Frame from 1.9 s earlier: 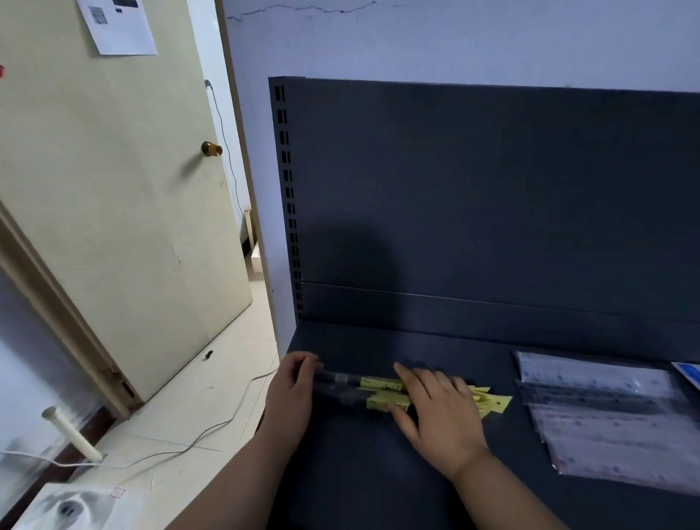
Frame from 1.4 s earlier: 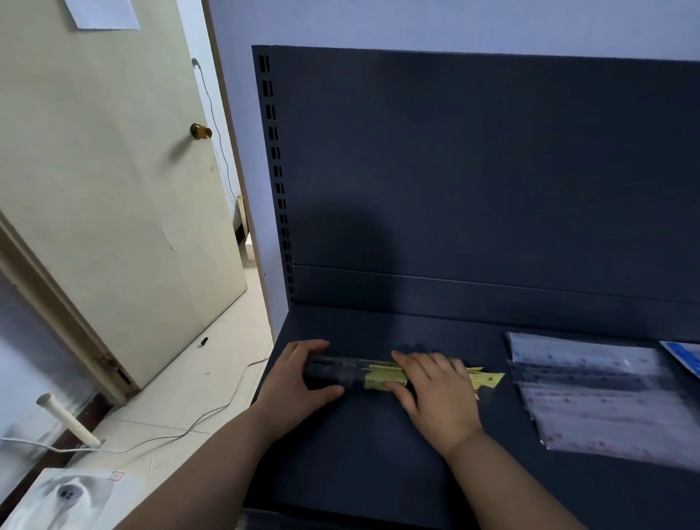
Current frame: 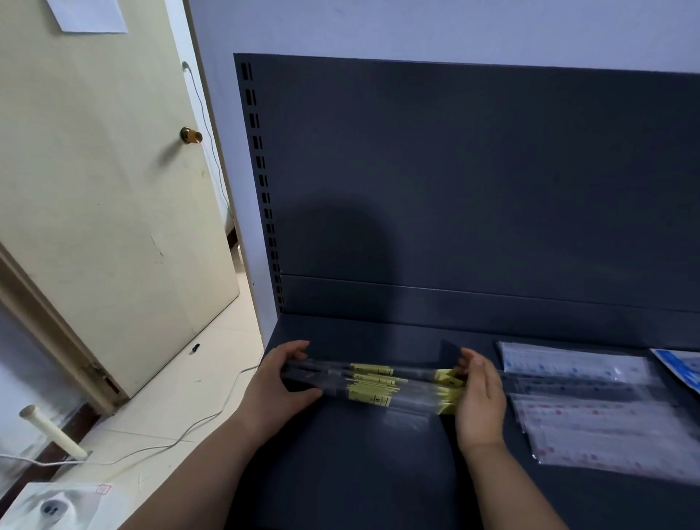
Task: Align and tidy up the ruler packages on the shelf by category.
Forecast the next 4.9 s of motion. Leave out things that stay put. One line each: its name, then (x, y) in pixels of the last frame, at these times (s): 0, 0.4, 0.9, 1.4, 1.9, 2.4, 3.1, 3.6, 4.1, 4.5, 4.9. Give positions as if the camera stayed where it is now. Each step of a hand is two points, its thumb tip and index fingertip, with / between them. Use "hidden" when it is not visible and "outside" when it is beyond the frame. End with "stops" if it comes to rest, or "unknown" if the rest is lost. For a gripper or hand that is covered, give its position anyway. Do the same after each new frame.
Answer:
bunch of yellow-labeled ruler packages: (374, 386) (377, 379) (377, 377) (376, 375) (373, 367) (359, 365) stops
left hand: (318, 394)/(310, 345) (320, 389)/(309, 348) (327, 395)/(320, 348) (333, 380)/(338, 336) (337, 367)/(345, 338) (311, 378)/(289, 315) (315, 367)/(323, 336) (309, 361)/(319, 331) (297, 370)/(326, 337) (291, 373)/(331, 357) (308, 373)/(324, 351)
right hand: (473, 359)/(454, 348) (486, 361)/(461, 355) (474, 345)/(444, 339) (471, 340)/(442, 329) (450, 341)/(436, 330) (405, 382)/(403, 356) (405, 380)/(396, 352) (401, 378)/(395, 353) (407, 384)/(393, 356) (405, 382)/(386, 359) (387, 382)/(386, 357)

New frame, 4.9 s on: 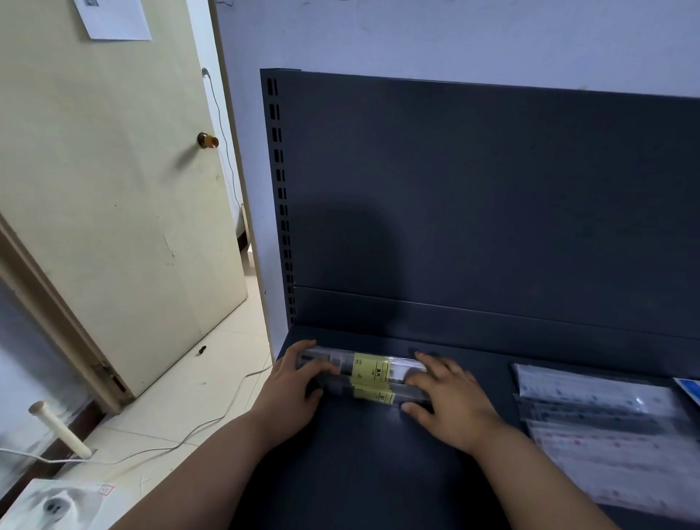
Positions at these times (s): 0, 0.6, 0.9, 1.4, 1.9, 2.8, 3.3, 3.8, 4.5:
bunch of yellow-labeled ruler packages: (372, 378) (371, 379) (371, 377) (368, 371) (372, 374) (367, 376) (367, 381) (366, 391) (362, 403)
left hand: (318, 388)/(336, 366) (330, 384)/(323, 351) (327, 368)/(323, 342) (326, 359)/(327, 328) (364, 374)/(369, 340) (305, 350)/(305, 328) (365, 366)/(365, 338) (362, 382)/(364, 350) (366, 417)/(370, 364)
right hand: (400, 401)/(398, 375) (408, 399)/(408, 369) (402, 385)/(390, 352) (398, 379)/(389, 341) (397, 383)/(393, 343) (423, 350)/(428, 337) (374, 394)/(378, 385) (374, 401)/(375, 358) (376, 423)/(386, 369)

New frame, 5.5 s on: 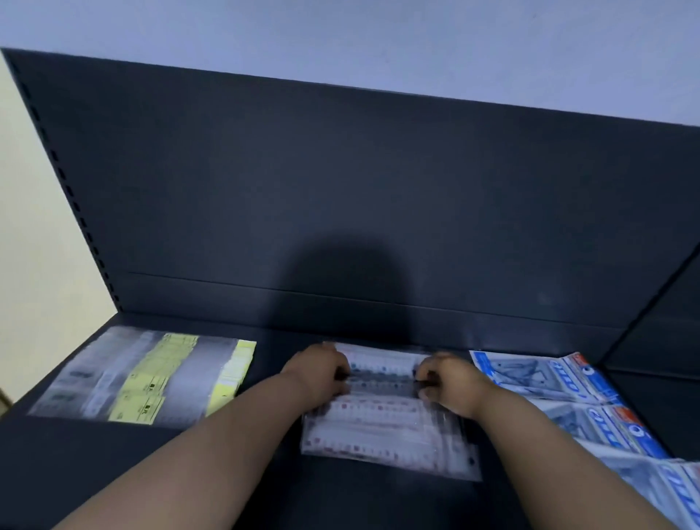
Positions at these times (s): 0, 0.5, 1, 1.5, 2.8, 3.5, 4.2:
bunch of clear patterned ruler packages: (385, 410) (391, 410) (390, 402) (391, 407) (395, 405) (396, 418) (396, 370)
left hand: (350, 385)/(348, 370) (350, 382)/(343, 372) (350, 356)/(355, 331) (359, 389)/(361, 367) (333, 385)/(338, 373) (359, 468)/(360, 401) (372, 386)/(376, 346)
right hand: (420, 395)/(416, 385) (419, 394)/(425, 381) (418, 371)/(420, 348) (417, 399)/(411, 380) (439, 398)/(436, 386) (418, 481)/(417, 425) (411, 393)/(410, 353)

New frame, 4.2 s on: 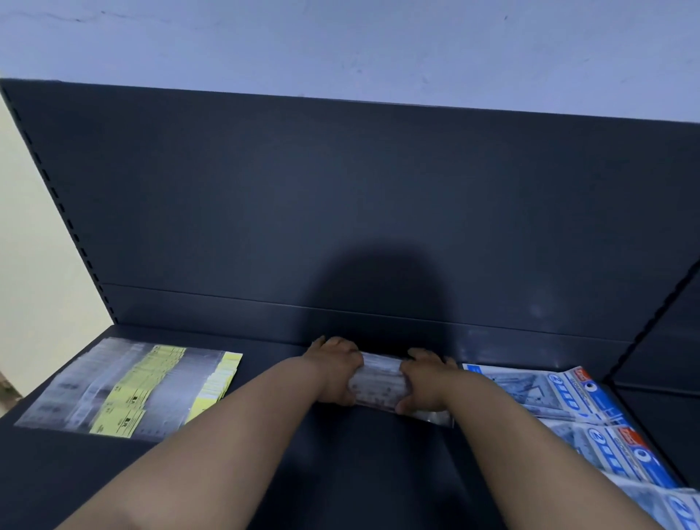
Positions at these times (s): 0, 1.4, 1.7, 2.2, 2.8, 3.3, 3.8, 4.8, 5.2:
bunch of clear patterned ruler packages: (380, 384) (378, 383) (367, 396) (356, 396) (366, 400) (364, 401) (365, 399) (363, 401) (362, 404)
left hand: (356, 400)/(363, 358) (352, 407)/(365, 360) (337, 418)/(346, 358) (326, 423)/(309, 345) (330, 418)/(320, 368) (326, 417)/(315, 361) (325, 419)/(318, 357) (329, 429)/(324, 367) (329, 426)/(332, 383)
right hand: (396, 409)/(399, 365) (396, 413)/(400, 369) (388, 419)/(390, 366) (385, 424)/(397, 362) (327, 407)/(348, 395) (318, 410)/(332, 388) (327, 410)/(338, 380) (432, 367)/(422, 356) (427, 368)/(411, 363)

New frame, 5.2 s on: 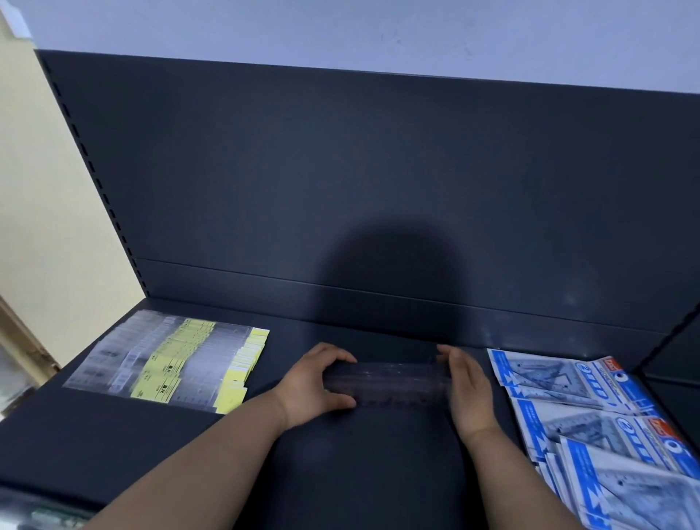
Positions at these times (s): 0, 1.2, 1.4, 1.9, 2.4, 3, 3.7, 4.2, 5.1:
bunch of clear patterned ruler packages: (387, 384) (383, 385) (392, 382) (386, 375) (385, 379) (384, 376) (374, 377) (376, 377) (380, 379)
left hand: (355, 403)/(358, 362) (352, 394)/(336, 329) (355, 391)/(350, 346) (355, 392)/(346, 341) (360, 396)/(341, 329) (348, 390)/(346, 350) (353, 390)/(305, 337) (353, 386)/(307, 335) (353, 383)/(320, 336)
right hand: (452, 351)/(436, 346) (446, 350)/(436, 353) (474, 352)/(454, 351) (454, 347)/(433, 343) (433, 353)/(419, 348) (457, 354)/(445, 357) (363, 383)/(378, 357) (363, 385)/(377, 357) (362, 391)/(361, 377)

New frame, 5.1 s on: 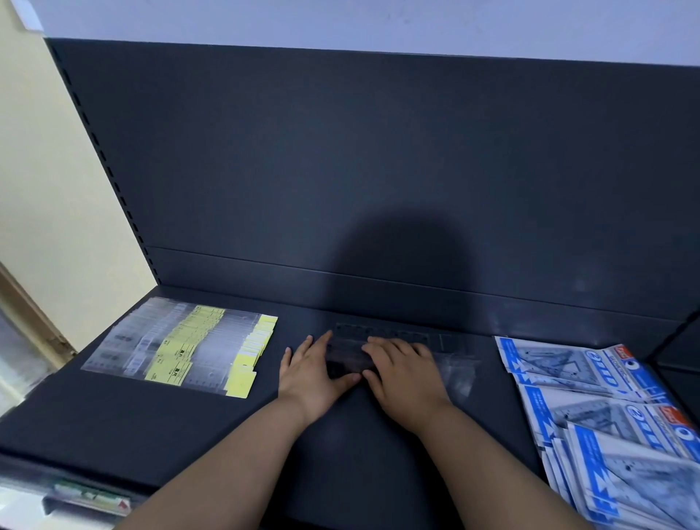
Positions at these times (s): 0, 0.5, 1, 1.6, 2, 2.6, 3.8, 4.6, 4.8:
bunch of clear patterned ruler packages: (387, 364) (388, 357) (385, 359) (382, 353) (383, 354) (395, 352) (383, 350) (382, 355) (380, 356)
left hand: (360, 368)/(328, 322) (359, 368)/(337, 328) (360, 367)/(342, 331) (358, 363)/(321, 317) (355, 358)/(325, 318) (359, 360)/(339, 323) (355, 366)/(354, 327) (337, 314)/(330, 303) (338, 317)/(330, 301)
right hand: (369, 375)/(368, 362) (374, 329)/(368, 321) (400, 346)/(407, 339) (375, 381)/(380, 330) (392, 371)/(396, 318) (460, 318)/(456, 319) (443, 325)/(430, 317) (423, 329)/(425, 338) (419, 327)/(418, 335)

